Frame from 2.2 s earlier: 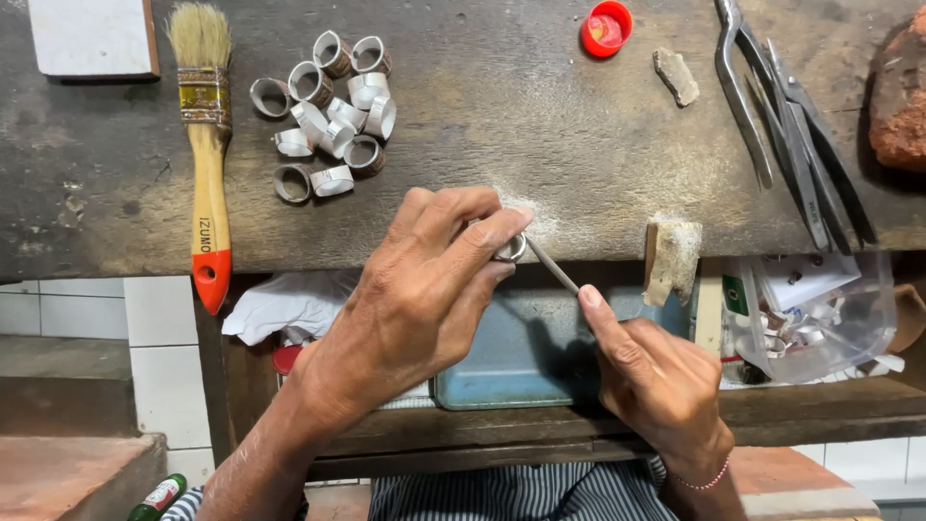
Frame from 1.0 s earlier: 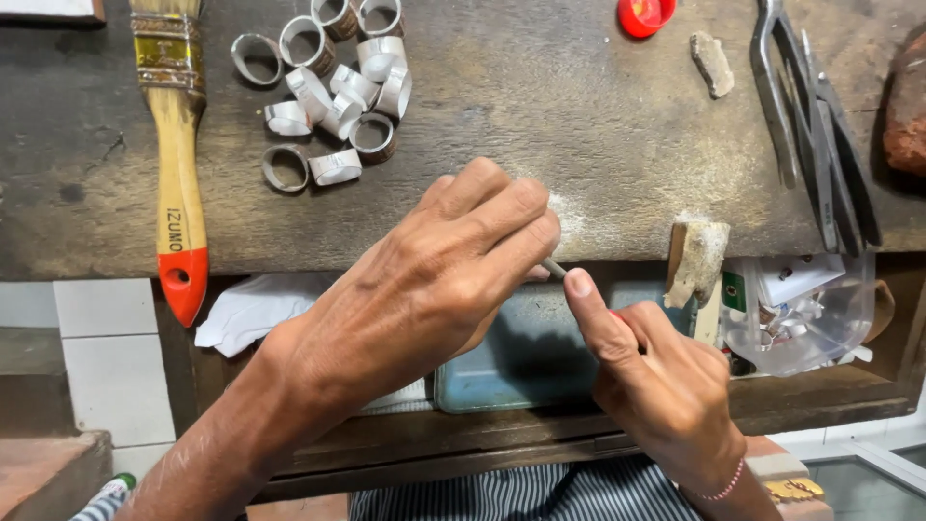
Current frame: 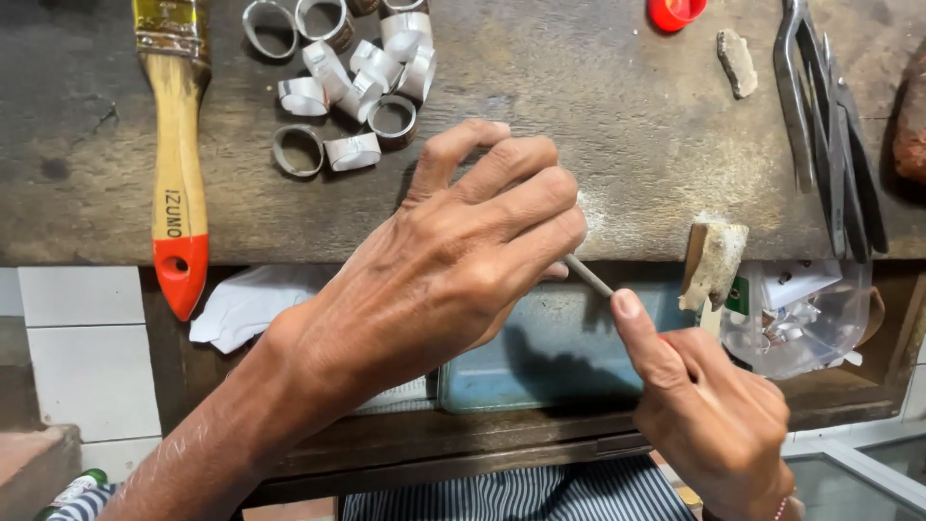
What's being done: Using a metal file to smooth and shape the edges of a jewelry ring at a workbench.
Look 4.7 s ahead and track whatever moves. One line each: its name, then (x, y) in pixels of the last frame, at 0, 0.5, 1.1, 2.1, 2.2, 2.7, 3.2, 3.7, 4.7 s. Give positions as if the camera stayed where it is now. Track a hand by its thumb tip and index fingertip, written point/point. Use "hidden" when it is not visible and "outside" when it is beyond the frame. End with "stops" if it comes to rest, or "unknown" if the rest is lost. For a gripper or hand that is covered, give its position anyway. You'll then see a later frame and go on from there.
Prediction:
metal file with red handle: (599, 285) (594, 286) (608, 292) (613, 289) (583, 258) (598, 270) (601, 265) (605, 282) (622, 274)
left hand: (560, 229)/(553, 246) (548, 212)/(552, 241) (556, 229)/(553, 241) (551, 227)/(553, 238) (542, 214)/(553, 235) (566, 232)/(550, 236) (547, 258)/(561, 229) (579, 253)/(555, 233) (572, 257)/(566, 225)
right hand: (684, 337)/(625, 303) (677, 341)/(615, 301) (631, 292)/(572, 255) (643, 285)/(577, 256) (677, 299)/(600, 269) (676, 311)/(621, 286) (692, 309)/(634, 278) (720, 336)/(635, 298) (709, 316)/(654, 288)

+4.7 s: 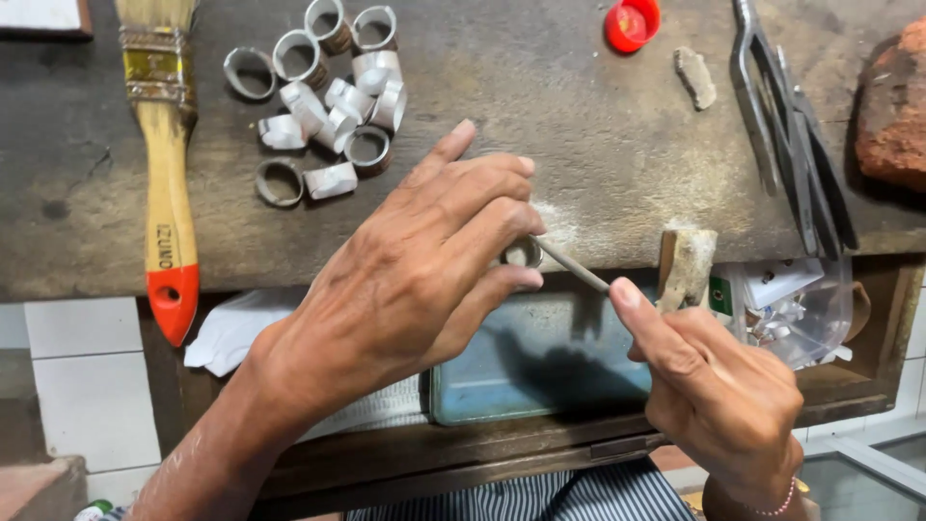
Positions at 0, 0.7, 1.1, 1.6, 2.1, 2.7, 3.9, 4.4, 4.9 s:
metal file with red handle: (593, 281) (596, 288) (551, 263) (579, 282) (557, 264) (573, 290) (571, 284) (566, 281) (629, 287)
left hand: (539, 268)/(529, 239) (553, 261)/(534, 242) (541, 254)/(523, 244) (532, 261)/(568, 196) (534, 259)/(558, 188) (537, 254)/(551, 192) (525, 253)/(551, 202) (524, 248)/(550, 204) (549, 268)/(560, 177)
right hand: (677, 318)/(624, 293) (619, 283)/(559, 252) (637, 296)/(574, 271) (674, 332)/(609, 297) (624, 307)/(583, 274) (655, 339)/(603, 308) (657, 336)/(602, 301) (660, 331)/(592, 297) (660, 340)/(656, 301)

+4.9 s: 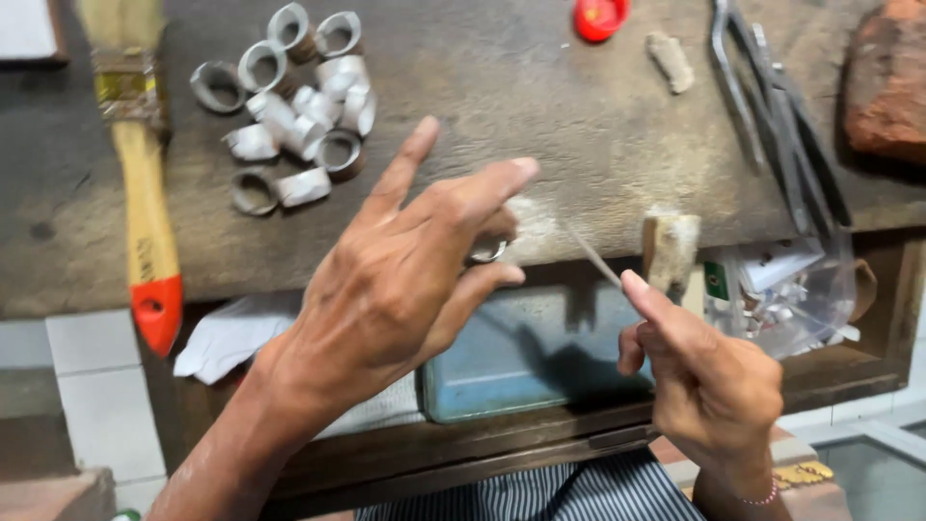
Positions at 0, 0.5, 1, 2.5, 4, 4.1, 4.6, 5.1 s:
metal file with red handle: (611, 275) (670, 287) (660, 282) (640, 287) (495, 256) (487, 246) (473, 241) (487, 249)
silver ring: (486, 247) (480, 250) (480, 250) (480, 250) (467, 255) (461, 248) (462, 253) (461, 255)
left hand: (524, 260)/(520, 168) (530, 266)/(528, 180) (521, 274)/(522, 183) (498, 278)/(510, 184) (466, 270)/(481, 161) (456, 261)/(474, 156) stops
right hand: (643, 327)/(637, 288) (702, 335)/(678, 277) (697, 337)/(673, 278) (653, 331)/(662, 282) (590, 285)/(520, 258) (578, 279)/(517, 244) (567, 286)/(504, 239) (580, 280)/(521, 247)

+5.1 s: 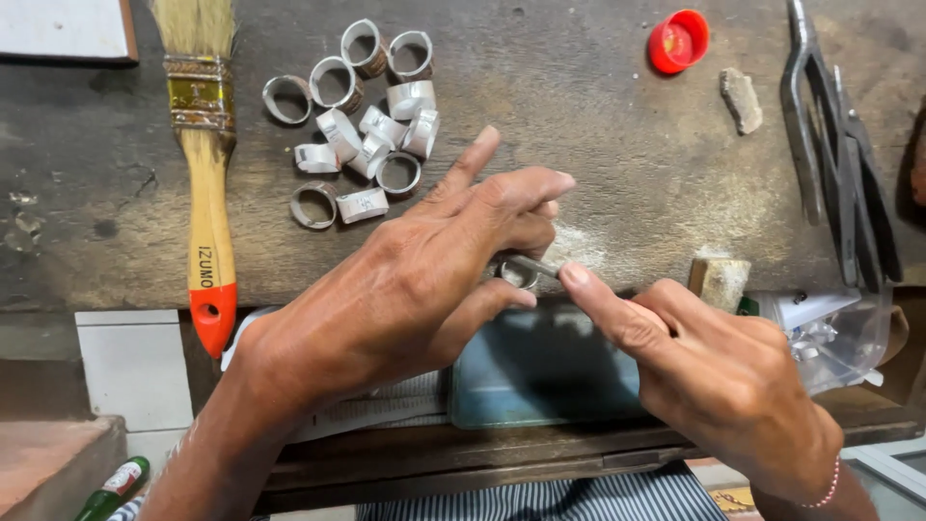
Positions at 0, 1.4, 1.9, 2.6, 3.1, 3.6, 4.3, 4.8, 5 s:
metal file with red handle: (547, 269) (531, 272) (534, 269) (579, 299) (578, 305) (575, 305) (533, 269) (543, 272) (569, 292)
left hand: (512, 280)/(562, 185) (500, 283)/(558, 194) (498, 290)/(557, 188) (502, 293)/(558, 189) (507, 289)/(555, 201) (515, 295)/(556, 205) (506, 284)/(564, 194) (505, 290)/(559, 201) (510, 297)/(560, 203)
right hand: (642, 313)/(584, 272) (616, 316)/(564, 275) (623, 314)/(567, 271) (711, 328)/(612, 311) (673, 345)/(615, 318) (643, 375)/(608, 321) (630, 300)/(561, 268) (644, 309)/(578, 276) (672, 330)/(603, 301)

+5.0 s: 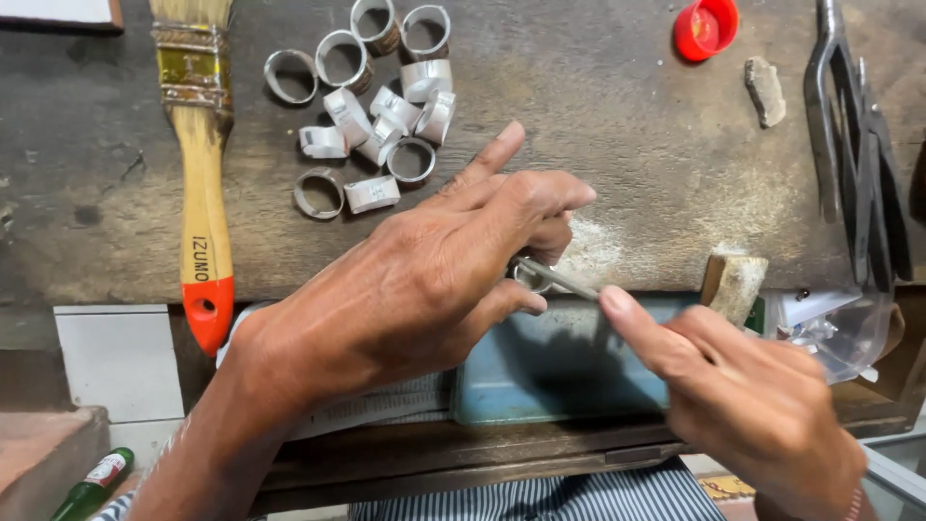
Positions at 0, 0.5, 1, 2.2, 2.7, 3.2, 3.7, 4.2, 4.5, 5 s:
metal file with red handle: (582, 289) (629, 284) (614, 311) (576, 316) (568, 302) (562, 293) (558, 286) (558, 281) (552, 274) (574, 305)
left hand: (523, 294)/(582, 199) (539, 302)/(599, 189) (531, 297)/(596, 187) (524, 293)/(575, 201) (519, 291)/(577, 198) (538, 294)/(579, 194) (531, 292)/(578, 196) (529, 293)/(580, 192) (543, 315)/(599, 192) (539, 293)/(577, 184)
right hand: (686, 330)/(617, 299) (710, 325)/(669, 301) (692, 353)/(651, 329) (662, 364)/(608, 329) (666, 347)/(596, 314) (655, 335)/(596, 304) (651, 326)/(589, 295) (649, 320)/(589, 284) (645, 323)/(590, 282) (672, 354)/(608, 320)

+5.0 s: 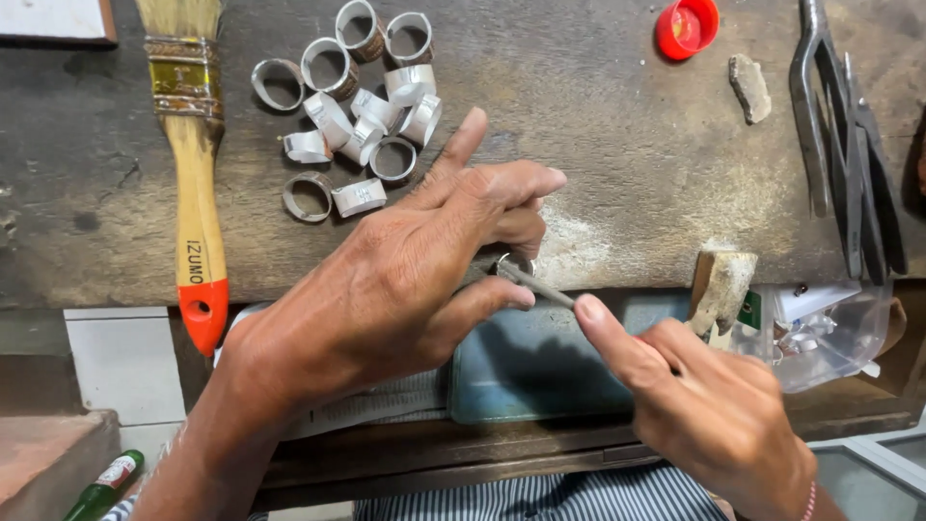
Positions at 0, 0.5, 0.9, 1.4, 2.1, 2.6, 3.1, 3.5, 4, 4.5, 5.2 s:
metal file with red handle: (558, 297) (578, 310) (585, 320) (484, 329) (554, 283) (549, 278) (548, 267) (557, 282) (548, 270) (554, 268) (589, 291)
silver ring: (514, 269) (523, 276) (520, 277) (540, 282) (530, 276) (529, 277) (531, 273) (527, 275) (531, 276) (541, 277) (532, 270)
blue rectangular tray: (573, 357) (573, 357) (573, 357) (534, 364) stops
left hand: (522, 285)/(551, 176) (536, 300)/(560, 186) (534, 300)/(564, 182) (553, 295)/(586, 196) (529, 289)/(576, 184) (528, 286)/(572, 189) (535, 286)/(583, 189) (527, 287)/(573, 187) (531, 281)/(575, 191) (545, 286)/(576, 188) (534, 286)/(572, 184)
right hand: (656, 343)/(591, 311) (681, 346)/(610, 325) (649, 356)/(615, 337) (558, 378)/(498, 336) (648, 329)/(590, 293) (640, 313)/(579, 284) (642, 309)/(579, 272) (653, 324)/(583, 290) (634, 325)/(596, 292) (651, 317)/(591, 276) (711, 336)/(628, 304)

